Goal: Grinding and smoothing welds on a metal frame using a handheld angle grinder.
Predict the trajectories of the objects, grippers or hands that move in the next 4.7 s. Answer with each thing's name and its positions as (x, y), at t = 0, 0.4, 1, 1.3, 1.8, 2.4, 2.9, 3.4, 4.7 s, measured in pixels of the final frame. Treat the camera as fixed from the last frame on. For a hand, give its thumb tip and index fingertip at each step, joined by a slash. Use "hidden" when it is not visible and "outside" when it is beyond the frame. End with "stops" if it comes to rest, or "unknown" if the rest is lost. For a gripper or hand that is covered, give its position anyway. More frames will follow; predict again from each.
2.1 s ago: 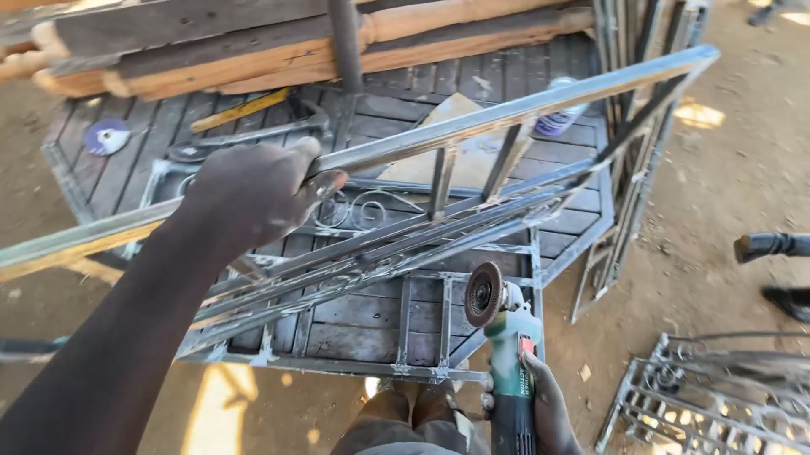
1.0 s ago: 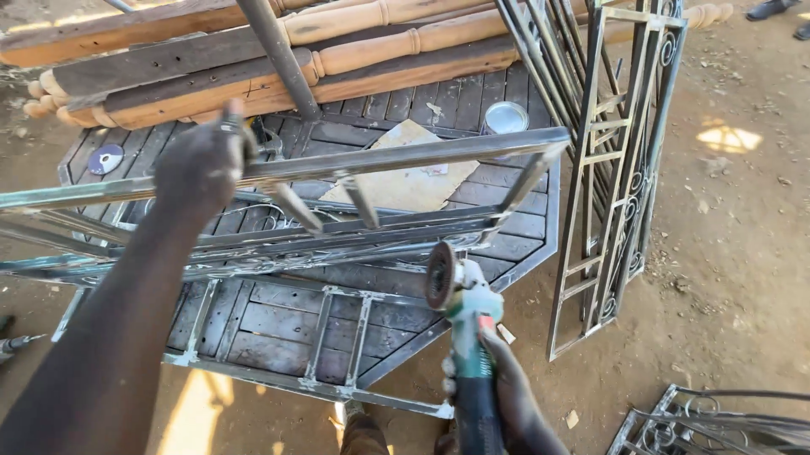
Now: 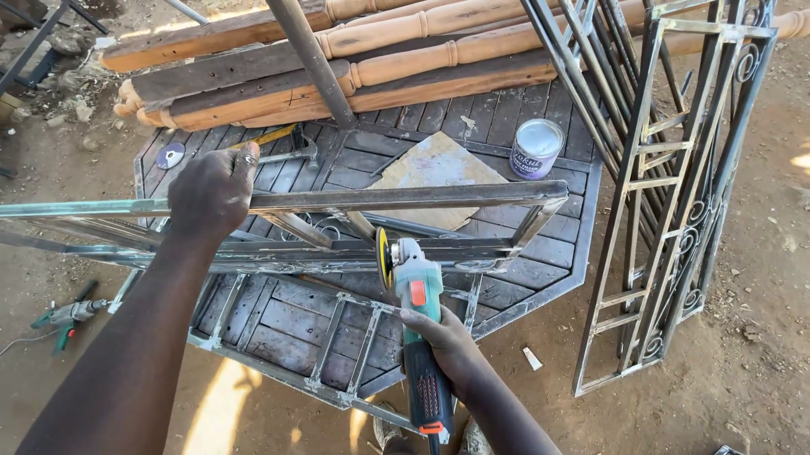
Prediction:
teal angle grinder: (420, 316) (421, 315) (412, 289) (407, 290) (409, 299) (378, 331) (351, 306) (340, 307) (331, 299)
welded metal frame with scrollwork: (291, 238) (296, 234) (292, 236) (290, 234) (286, 233) (278, 234) (261, 246) (257, 245) (243, 243)
left hand: (251, 144)/(243, 181) (254, 138)/(250, 172) (255, 141)/(247, 185) (253, 141)/(251, 176) (250, 145)/(239, 186) (233, 120)/(246, 145) (224, 138)/(244, 139) (213, 131)/(232, 120) (184, 125)/(224, 107)
right hand: (401, 315)/(408, 315) (399, 316)/(410, 314) (387, 297)/(401, 287) (381, 300)/(397, 290) (382, 311)/(396, 298) (356, 343)/(366, 340) (329, 308)/(340, 308) (316, 312)/(334, 307) (304, 304)/(323, 303)

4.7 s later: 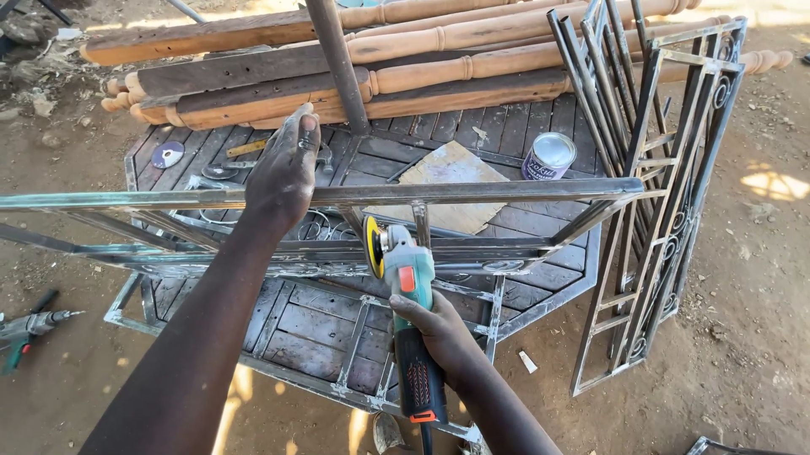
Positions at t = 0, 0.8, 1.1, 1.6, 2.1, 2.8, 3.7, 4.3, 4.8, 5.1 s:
teal angle grinder: (411, 297) (414, 332) (345, 338) (218, 307) (213, 297) (160, 307) (212, 359) (236, 338) (251, 318) (268, 315)
welded metal frame with scrollwork: (329, 240) (327, 250) (324, 243) (291, 247) (305, 248) (233, 241) (203, 225) (238, 213) (217, 197) (229, 195)
left hand: (305, 118)/(308, 105) (313, 125)/(310, 105) (221, 158)/(229, 167) (72, 184)/(52, 212) (79, 186)/(60, 210) (58, 184)/(67, 189) (107, 183)/(88, 184) (127, 159)/(108, 150) (139, 151)/(103, 143) (140, 151)/(108, 143)
right hand: (391, 301)/(398, 301) (396, 338)/(401, 339) (326, 352)/(334, 344) (193, 311)/(213, 318) (179, 305)/(211, 302) (131, 313)/(158, 311) (178, 377)/(213, 366) (211, 375)/(245, 357) (228, 348)/(262, 327) (244, 341)/(277, 323)

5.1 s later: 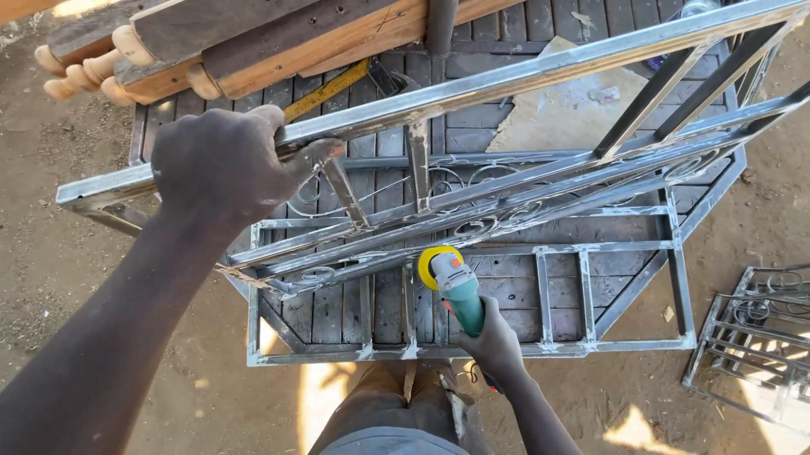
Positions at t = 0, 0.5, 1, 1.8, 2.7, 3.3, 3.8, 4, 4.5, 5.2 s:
teal angle grinder: (463, 301) (485, 295) (443, 299) (395, 311) (348, 329) (311, 331) (340, 329) (385, 323) (334, 327) (317, 329)
welded metal frame with scrollwork: (500, 183) (511, 182) (510, 182) (461, 185) (452, 190) (455, 195) (445, 194) (448, 198) (443, 196) (438, 193)
left hand: (340, 152)/(260, 152) (338, 156)/(271, 134) (335, 153)/(260, 153) (346, 136)/(266, 146) (350, 130)/(280, 127) (354, 136)/(280, 137) stops
right hand: (456, 338)/(476, 306) (491, 333)/(502, 297) (448, 337)/(460, 308) (399, 350)/(413, 317) (364, 370)/(369, 335) (331, 369)/(336, 337) (356, 368)/(363, 333) (395, 364)/(404, 334) (348, 368)/(352, 329) (328, 372)/(333, 334)

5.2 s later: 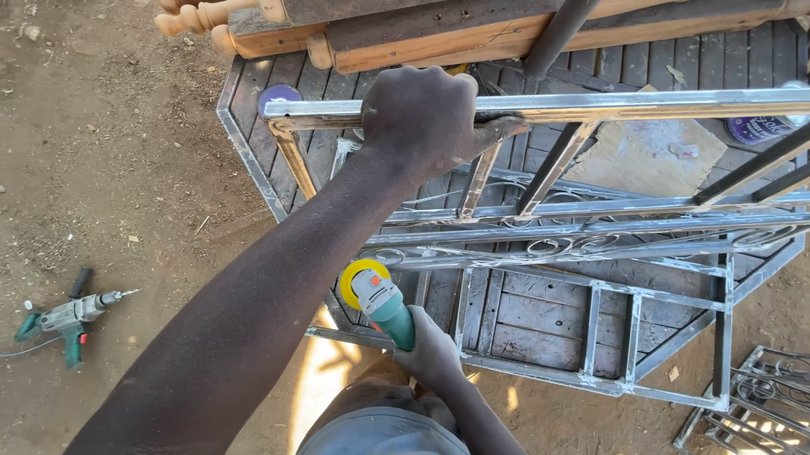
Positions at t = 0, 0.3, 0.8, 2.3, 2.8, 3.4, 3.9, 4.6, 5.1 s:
teal angle grinder: (389, 311) (384, 312) (390, 312) (396, 310) (485, 302) (527, 312) (560, 315) (544, 303) (587, 315)
welded metal frame with scrollwork: (601, 207) (602, 207) (602, 209) (614, 204) (620, 209) (627, 212) (630, 214) (610, 218) (602, 217)
left hand: (528, 136)/(445, 121) (525, 134)/(444, 123) (528, 135)/(445, 120) (523, 132)/(436, 119) (513, 134)/(429, 116) (504, 132)/(424, 116) (486, 140)/(428, 88) (453, 152)/(390, 148) (440, 149)/(384, 147)
right hand: (394, 354)/(402, 319) (390, 357)/(398, 320) (395, 354)/(404, 321) (398, 355)/(409, 321) (468, 335)/(488, 324) (515, 349)/(536, 323) (550, 355)/(564, 324) (538, 342)/(547, 319) (590, 354)/(594, 326)

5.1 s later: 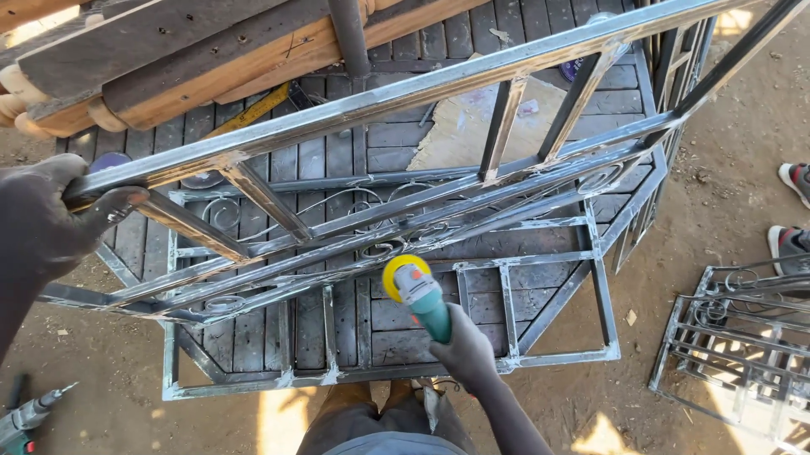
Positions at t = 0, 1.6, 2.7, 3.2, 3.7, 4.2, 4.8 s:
teal angle grinder: (428, 306) (474, 275) (612, 239) (615, 256) (653, 229) (631, 251) (604, 234)
welded metal frame with scrollwork: (395, 207) (405, 213) hidden hidden (403, 215) (418, 217) (404, 225)
left hand: (143, 197)/(83, 212) (153, 213)/(93, 231) unknown
right hand: (433, 346)/(440, 314) (474, 312)/(489, 295) (580, 265)/(612, 260) (584, 273)/(599, 273) (619, 249)/(650, 242) (615, 295)/(636, 261) (612, 283)/(619, 251)

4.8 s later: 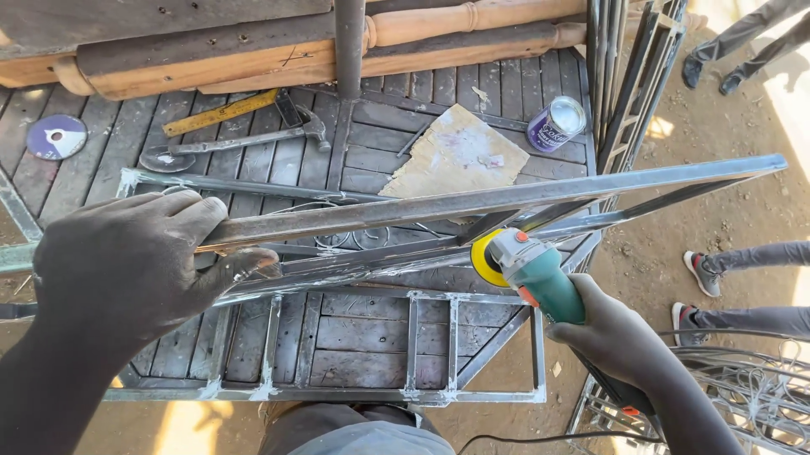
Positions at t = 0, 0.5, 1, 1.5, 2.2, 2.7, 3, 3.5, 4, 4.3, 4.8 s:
teal angle grinder: (549, 288) (562, 300) (523, 318) (361, 319) (473, 447) outside outside outside (474, 395) (475, 392) (470, 407)
welded metal frame with scrollwork: (380, 250) (381, 257) (367, 259) (359, 261) (418, 312) (432, 279) (351, 306) (342, 306) stops
left hand: (265, 256)/(189, 250) (257, 250)/(186, 258) (266, 253)/(199, 249) (255, 253)/(199, 245) (447, 339)/(426, 345) (388, 328)/(385, 306) (357, 431)/(353, 418) (344, 440)/(343, 420) (309, 443)/(302, 423) (311, 443)/(300, 426) (298, 443)/(296, 422)
right hand: (552, 332)/(559, 305) (560, 341)/(568, 318) (521, 363)/(532, 339) (366, 371)/(386, 325) outside unknown

